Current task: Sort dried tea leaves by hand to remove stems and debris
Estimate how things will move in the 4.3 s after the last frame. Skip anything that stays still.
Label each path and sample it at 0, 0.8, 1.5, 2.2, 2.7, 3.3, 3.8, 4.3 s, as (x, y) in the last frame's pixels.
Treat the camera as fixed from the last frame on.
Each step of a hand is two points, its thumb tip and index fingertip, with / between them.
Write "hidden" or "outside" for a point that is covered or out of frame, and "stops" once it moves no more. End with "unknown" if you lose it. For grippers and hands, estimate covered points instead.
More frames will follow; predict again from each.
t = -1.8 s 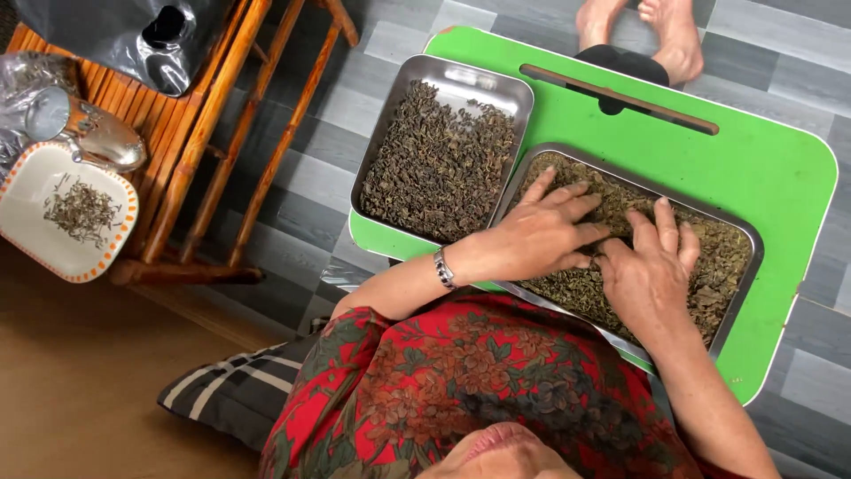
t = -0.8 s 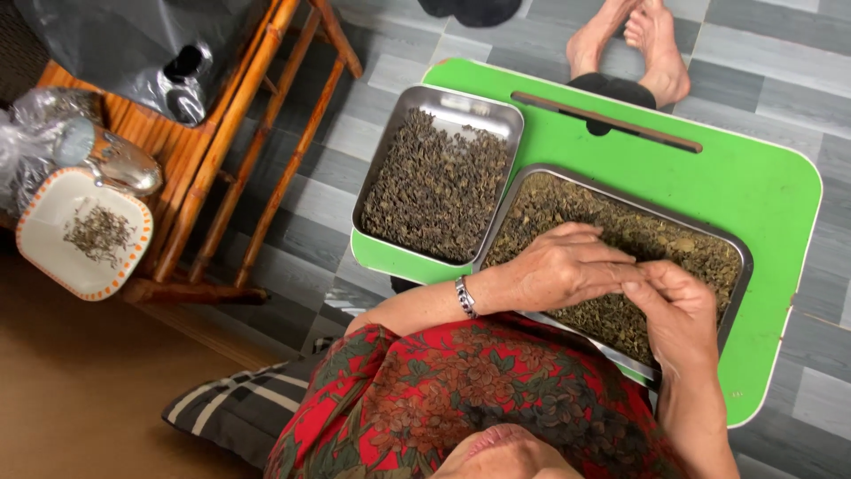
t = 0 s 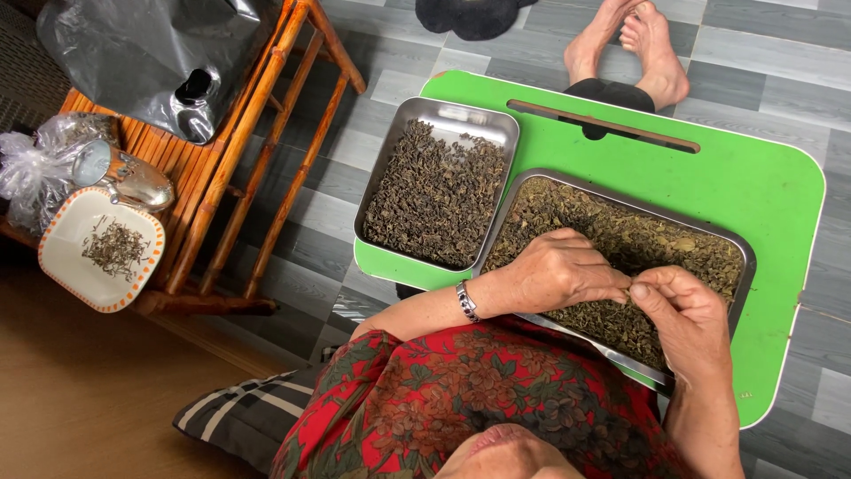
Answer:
pale elongated dried tea leaf: (626, 289) (629, 286) (632, 283) (624, 276) (610, 242) (595, 229) (608, 292) hidden
left hand: (624, 299)/(627, 284) (623, 295)/(626, 279) (622, 290)/(624, 279) (613, 282)/(614, 271) (594, 245)/(599, 242) (579, 223)/(588, 226) (600, 267)/(610, 266) (568, 215)/(585, 221)
right hand: (634, 288)/(635, 287) (635, 299)/(640, 284) (643, 289)/(643, 278) (631, 279)/(633, 278) (635, 285)/(636, 285) (639, 283)/(640, 280) (666, 282)/(670, 280) (595, 313)/(607, 299)

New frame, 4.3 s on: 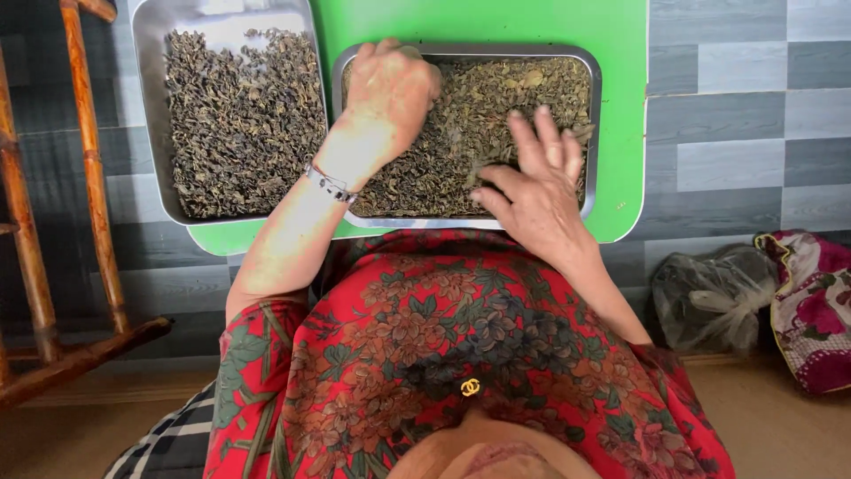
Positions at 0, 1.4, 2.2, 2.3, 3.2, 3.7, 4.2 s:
left hand: (414, 98)/(434, 97) (426, 136)/(427, 133) (431, 131)/(430, 112) (419, 125)/(418, 105) (292, 124)/(284, 112) (306, 152)/(300, 141) (320, 165)/(319, 161)
right hand: (474, 196)/(480, 176) (492, 165)/(491, 154) (466, 149)/(472, 139) (472, 130)/(478, 129) (464, 92)/(475, 96) (456, 89)/(454, 84) (281, 112)/(301, 97)

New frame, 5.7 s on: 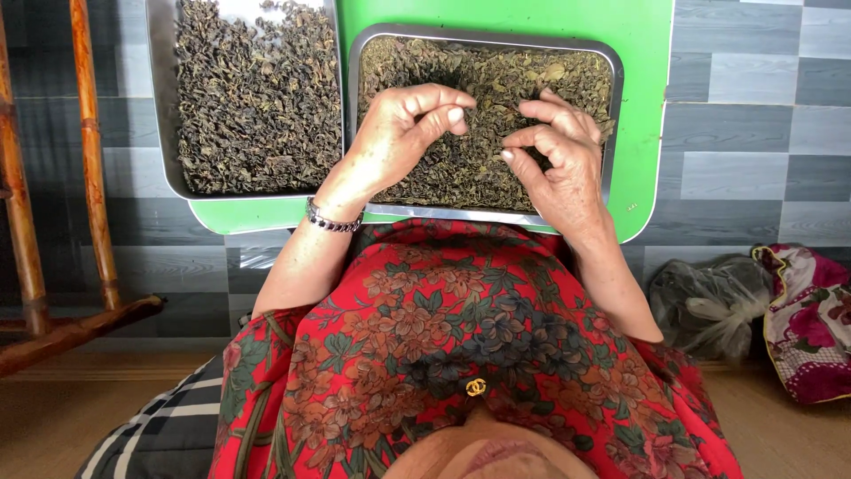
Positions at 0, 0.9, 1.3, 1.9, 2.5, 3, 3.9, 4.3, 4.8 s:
left hand: (462, 111)/(476, 107) (288, 110)/(281, 106) (367, 101)/(364, 103) (449, 113)/(459, 113) (466, 122)/(465, 111) (456, 82)/(453, 88) (508, 114)/(510, 90) (430, 105)/(424, 85) (270, 116)/(269, 96)
right hand: (503, 150)/(506, 144) (507, 146)/(512, 117) (510, 147)/(514, 137) (501, 166)/(503, 142) (511, 149)/(514, 129) (532, 152)/(535, 134) (538, 151)/(543, 131) (516, 142)/(519, 136) (524, 107)/(521, 106)

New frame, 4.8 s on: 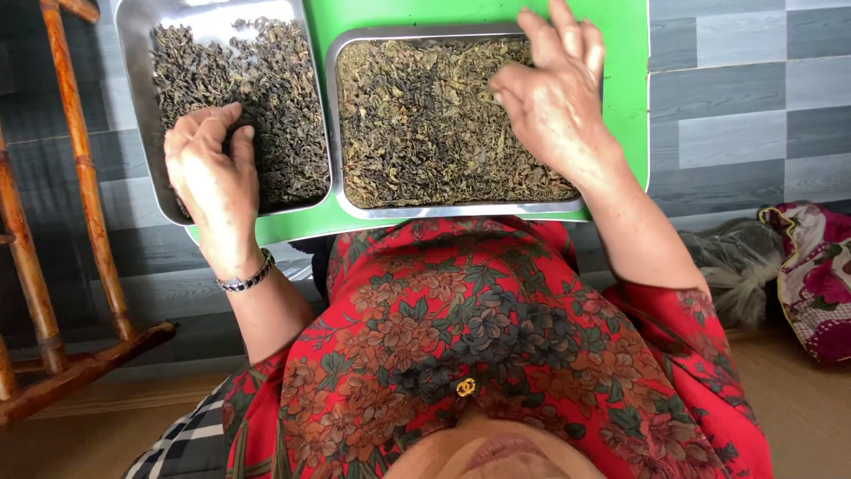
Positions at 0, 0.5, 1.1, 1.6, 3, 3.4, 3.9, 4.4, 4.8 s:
left hand: (244, 130)/(241, 110) outside/(366, 436) outside (477, 120)/(460, 120) (466, 140)/(460, 132) (472, 97)/(468, 106) (456, 104)/(463, 97) (335, 92)/(343, 88) (230, 108)/(225, 111)
right hand: (501, 91)/(497, 90) (472, 96)/(477, 77) (513, 88)/(495, 84) (502, 143)/(497, 130) (497, 156)/(488, 124) (500, 147)/(498, 120) (495, 147)/(493, 121) (487, 145)/(483, 150) (464, 145)/(464, 156)

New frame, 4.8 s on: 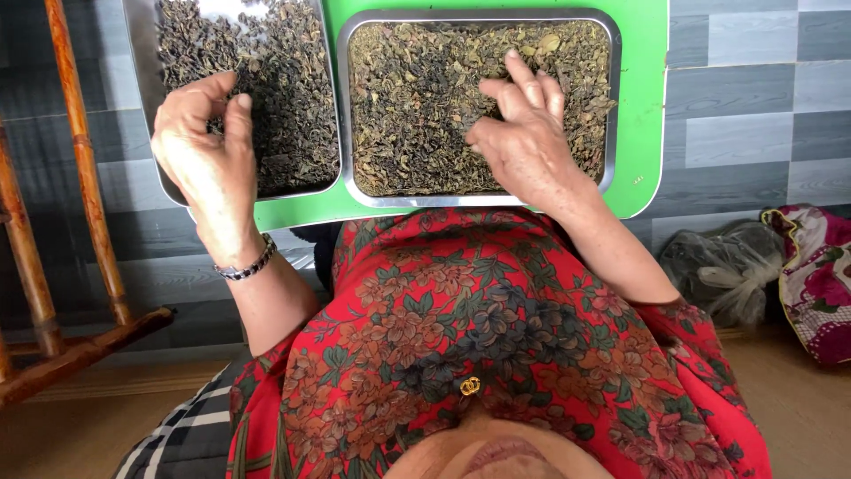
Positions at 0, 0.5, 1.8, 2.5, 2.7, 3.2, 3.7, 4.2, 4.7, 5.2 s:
left hand: (239, 96)/(234, 99) (374, 102)/(371, 87) (456, 131)/(462, 134) (448, 129)/(457, 125) (431, 108)/(453, 105) (457, 132)/(465, 134) (482, 114)/(478, 112) (478, 115)/(482, 114) (466, 122)/(468, 119) (336, 111)/(326, 101)
right hand: (476, 142)/(477, 153) (485, 155)/(475, 133) (518, 130)/(519, 131) (506, 128)/(510, 127) (518, 122)/(525, 124) (527, 122)/(533, 113) (548, 109)/(541, 97) (529, 117)/(537, 95) (525, 117)/(532, 98) (498, 128)/(495, 126)

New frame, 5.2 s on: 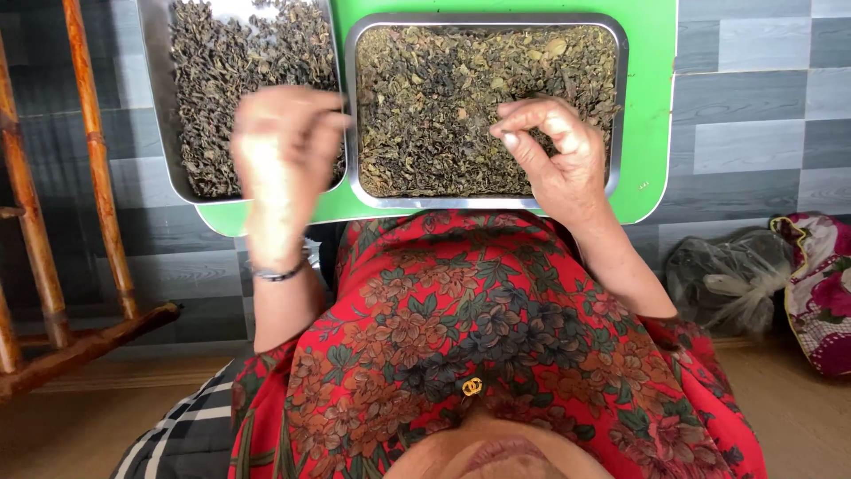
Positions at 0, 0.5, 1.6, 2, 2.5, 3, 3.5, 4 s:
left hand: (345, 111)/(336, 101) (479, 147)/(483, 143) (380, 124)/(379, 125) (488, 159)/(487, 160) (488, 150)/(489, 146) (492, 131)/(488, 132) (435, 126)/(434, 133) (409, 130)/(411, 142)
right hand: (505, 130)/(503, 128) (483, 145)/(477, 149) (505, 127)/(498, 115) (526, 133)/(526, 113) (526, 135)/(526, 115) (546, 129)/(544, 112) (529, 148)/(519, 130) (486, 141)/(485, 144)

